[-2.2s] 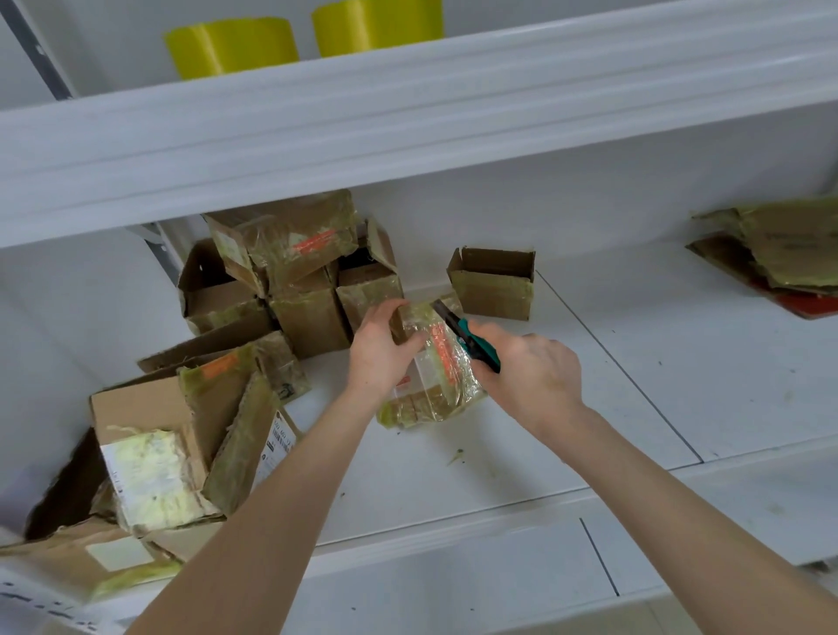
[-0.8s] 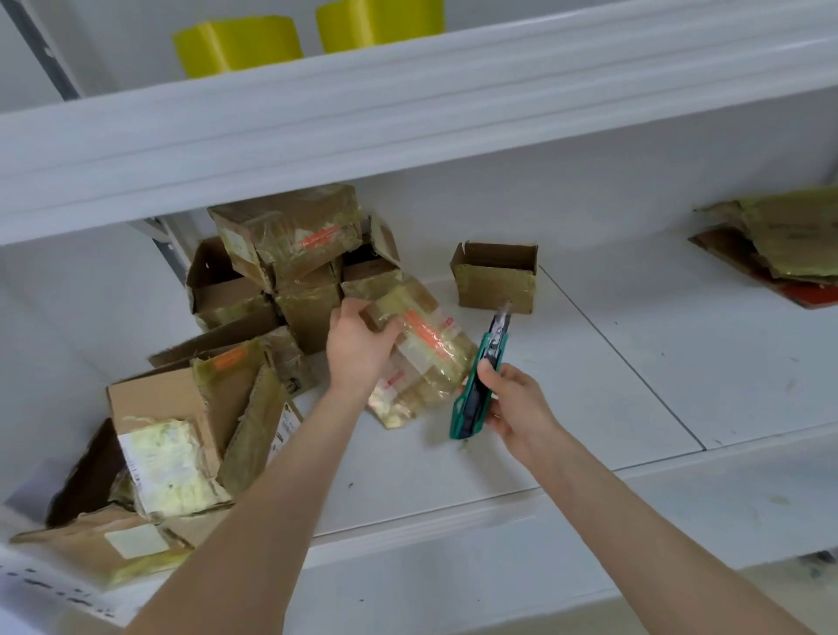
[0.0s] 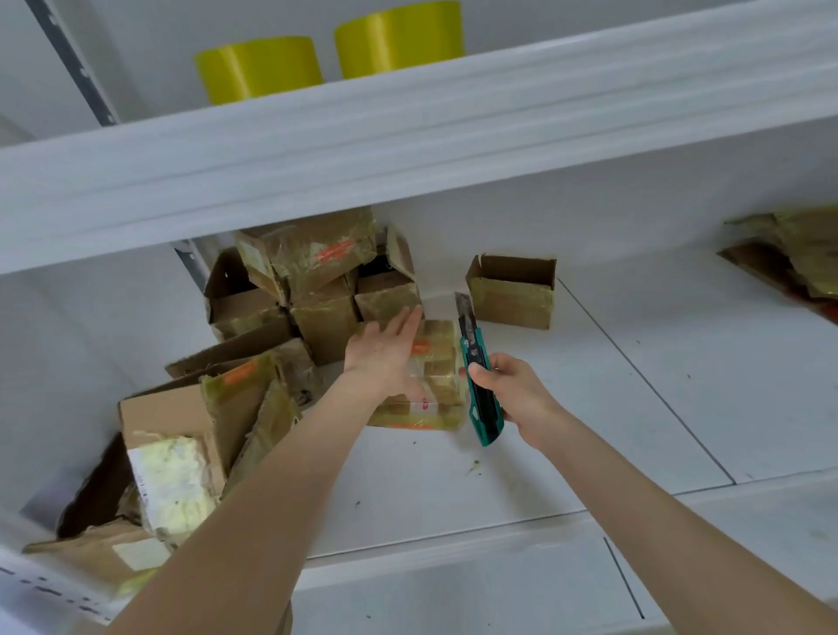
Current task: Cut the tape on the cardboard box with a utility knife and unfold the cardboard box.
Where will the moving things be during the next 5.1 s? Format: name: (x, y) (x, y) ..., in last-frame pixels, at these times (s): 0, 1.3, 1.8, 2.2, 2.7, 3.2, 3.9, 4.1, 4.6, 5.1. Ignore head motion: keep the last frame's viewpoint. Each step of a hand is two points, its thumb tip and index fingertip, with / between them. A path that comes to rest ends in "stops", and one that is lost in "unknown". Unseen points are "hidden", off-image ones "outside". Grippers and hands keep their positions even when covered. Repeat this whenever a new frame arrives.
teal and black utility knife: (478, 373) (542, 410) (553, 387) (553, 387) (553, 387) (553, 387) (554, 379) (558, 367) (559, 395) (570, 423)
small cardboard box with yellowish tape: (416, 374) (426, 376) (435, 364) (429, 375) (431, 379) (438, 383) (471, 378) (472, 377) (471, 382) (480, 381)
left hand: (430, 401)/(415, 306) (448, 381)/(400, 314) (426, 359)/(393, 355) (426, 382)/(398, 352) (410, 373)/(393, 351) (416, 371)/(408, 363) (451, 381)/(459, 335) (447, 377)/(461, 333) (451, 375)/(460, 334) (471, 373)/(481, 328)
right hand: (468, 365)/(470, 373) (528, 389)/(543, 383) (458, 353)/(472, 361) (433, 373)/(440, 376) (443, 370)/(452, 373) (452, 373)/(458, 378) (554, 393)/(565, 402) (546, 379)/(544, 382) (552, 402)/(545, 358) (569, 421)/(559, 379)

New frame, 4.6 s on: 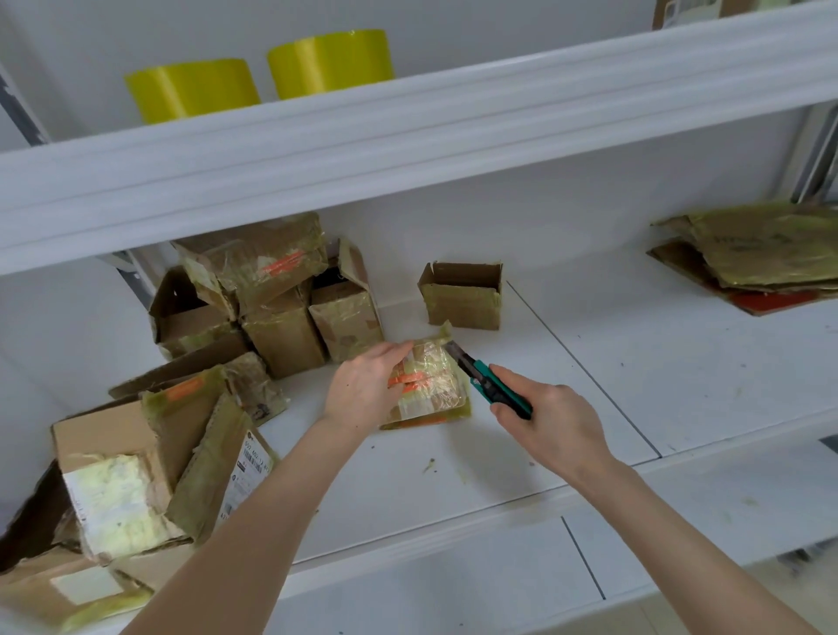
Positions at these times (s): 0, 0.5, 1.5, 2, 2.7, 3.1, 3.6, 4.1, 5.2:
teal and black utility knife: (498, 388) (509, 413) (449, 351) (430, 328) (465, 370) (474, 385) (484, 395) (462, 369) (462, 369)
small cardboard box with yellowish tape: (422, 382) (430, 381) (387, 346) (372, 357) (381, 360) (382, 364) (370, 356) (405, 376) (402, 368)
left hand: (402, 377)/(409, 337) (421, 374)/(429, 331) (375, 356)/(323, 338) (375, 391)/(321, 316) (382, 395)/(353, 321) (379, 397)/(353, 325) (381, 384)/(327, 327) (385, 360)/(369, 352) (359, 354)/(344, 349)
right hand: (493, 395)/(486, 354) (510, 412)/(500, 374) (451, 345)/(444, 352) (435, 326)/(427, 327) (465, 371)/(458, 344) (470, 391)/(461, 355) (477, 384)/(490, 372) (406, 368)/(415, 391) (426, 370)/(416, 357)

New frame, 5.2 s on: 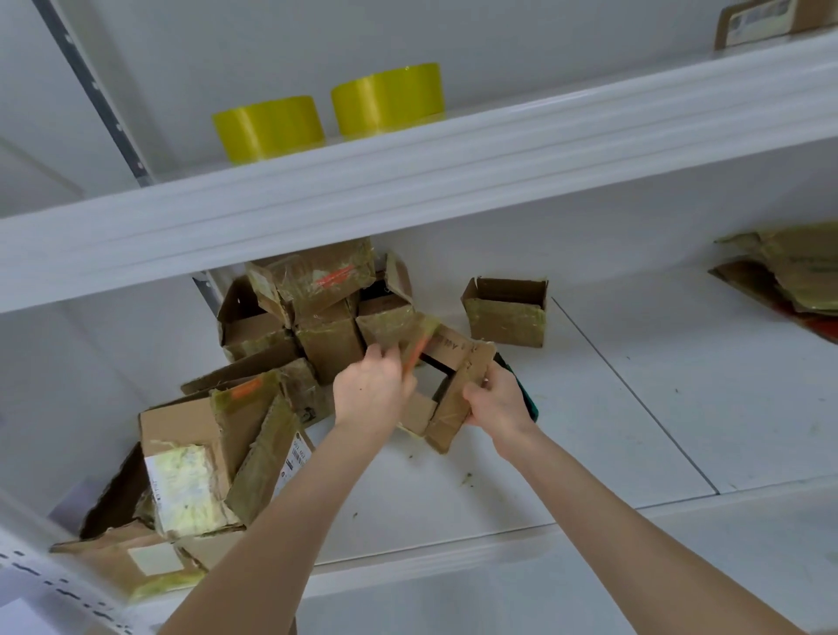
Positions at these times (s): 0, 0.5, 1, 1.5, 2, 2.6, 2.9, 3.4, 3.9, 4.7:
small cardboard box with yellowish tape: (443, 381) (456, 398) (449, 408) (423, 399) (453, 406) (434, 390) (430, 378) (461, 418) (420, 418) (447, 443)
left hand: (401, 365)/(387, 360) (427, 367)/(429, 381) (438, 381)/(443, 379) (416, 412)/(360, 381) (376, 453)/(405, 416) (384, 364)/(392, 381) (425, 370)/(390, 353) (395, 445)/(429, 427) (382, 421)/(365, 418) (428, 429)/(419, 397)
right hand: (466, 384)/(456, 372) (464, 391)/(501, 338) (465, 391)/(498, 381) (485, 394)/(477, 405) (510, 400)/(501, 416) (500, 381)/(488, 382) (487, 326)/(483, 358) (499, 391)/(505, 403) (494, 398)/(495, 395) (441, 435)/(443, 403)

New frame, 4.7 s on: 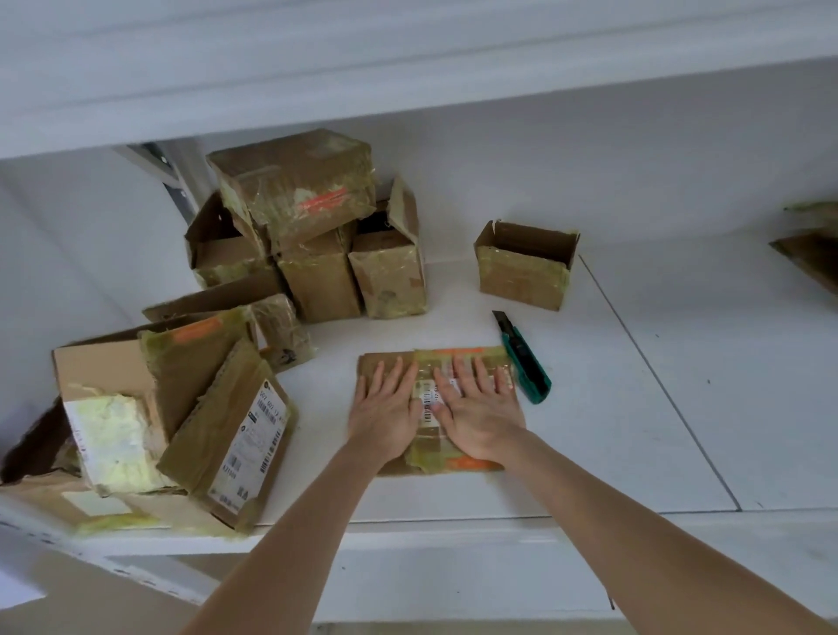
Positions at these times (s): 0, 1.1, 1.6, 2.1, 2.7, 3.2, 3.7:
small cardboard box with yellowish tape: (436, 408) (438, 405) (439, 365) (669, 347) outside stops
left hand: (417, 390)/(412, 352) (424, 401)/(416, 364) (381, 374)/(361, 352) (709, 339)/(652, 344) outside outside outside
right hand: (431, 399)/(438, 362) (453, 397)/(462, 365) (496, 379)/(509, 358) outside outside outside outside

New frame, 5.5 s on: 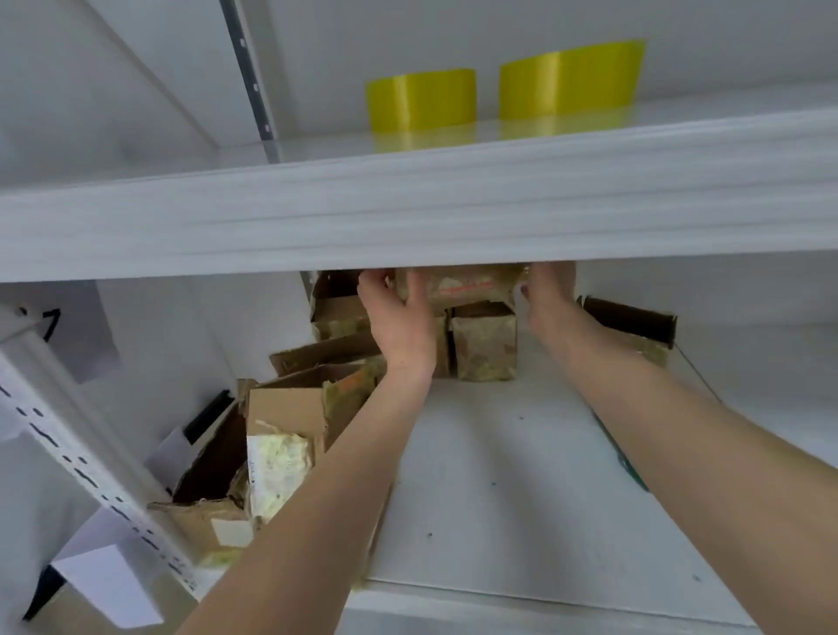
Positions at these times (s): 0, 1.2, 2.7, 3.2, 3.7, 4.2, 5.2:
teal and black utility knife: (621, 458) (614, 419) (593, 411) (593, 418) (610, 419) (606, 404) (595, 404)
larger taped brown cardboard box: (461, 284) (495, 439) (498, 418) (492, 419) (516, 411) (504, 420) (497, 436)
left hand: (412, 261)/(389, 254) (493, 464)/(475, 415) (461, 415)/(416, 385) (488, 451)/(458, 361) (491, 389)/(479, 391) (573, 456)/(546, 403) (489, 465)/(440, 390)
right hand: (527, 243)/(520, 247) (605, 433)/(603, 425) (594, 416)/(589, 407) (593, 424)/(588, 414) (620, 421)/(601, 421) (612, 411)/(600, 409) (603, 408)/(581, 412)

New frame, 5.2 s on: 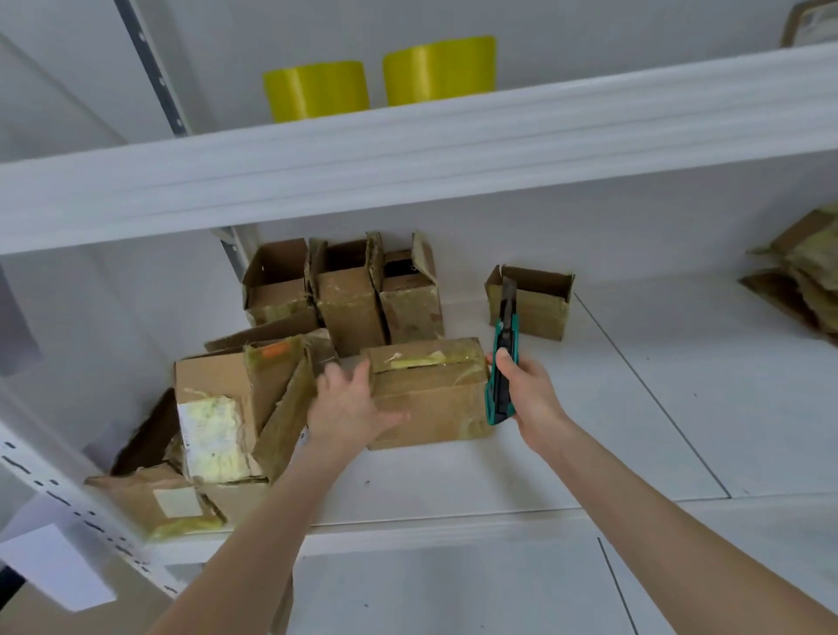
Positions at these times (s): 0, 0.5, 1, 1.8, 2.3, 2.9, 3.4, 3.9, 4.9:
teal and black utility knife: (503, 352) (521, 373) (524, 402) (542, 434) (488, 341) (480, 364) (468, 374) (478, 428) (482, 371)
larger taped brown cardboard box: (424, 391) (429, 365) (425, 379) (420, 370) (443, 367) (437, 368) (430, 371) (426, 365) (408, 386)
left hand: (411, 410)/(365, 353) (459, 403)/(426, 321) (454, 415)/(444, 351) (460, 393)/(428, 330) (442, 323)/(403, 277) (422, 315)/(407, 294) (420, 319)/(405, 298) (403, 318)/(386, 301) (428, 422)/(395, 334)
right hand: (498, 349)/(484, 355) (516, 364)/(505, 379) (518, 398)/(512, 360) (532, 417)/(523, 390) (487, 334)/(483, 337) (474, 368)/(472, 329) (470, 373)/(461, 344) (480, 427)/(469, 396) (478, 363)/(483, 367)

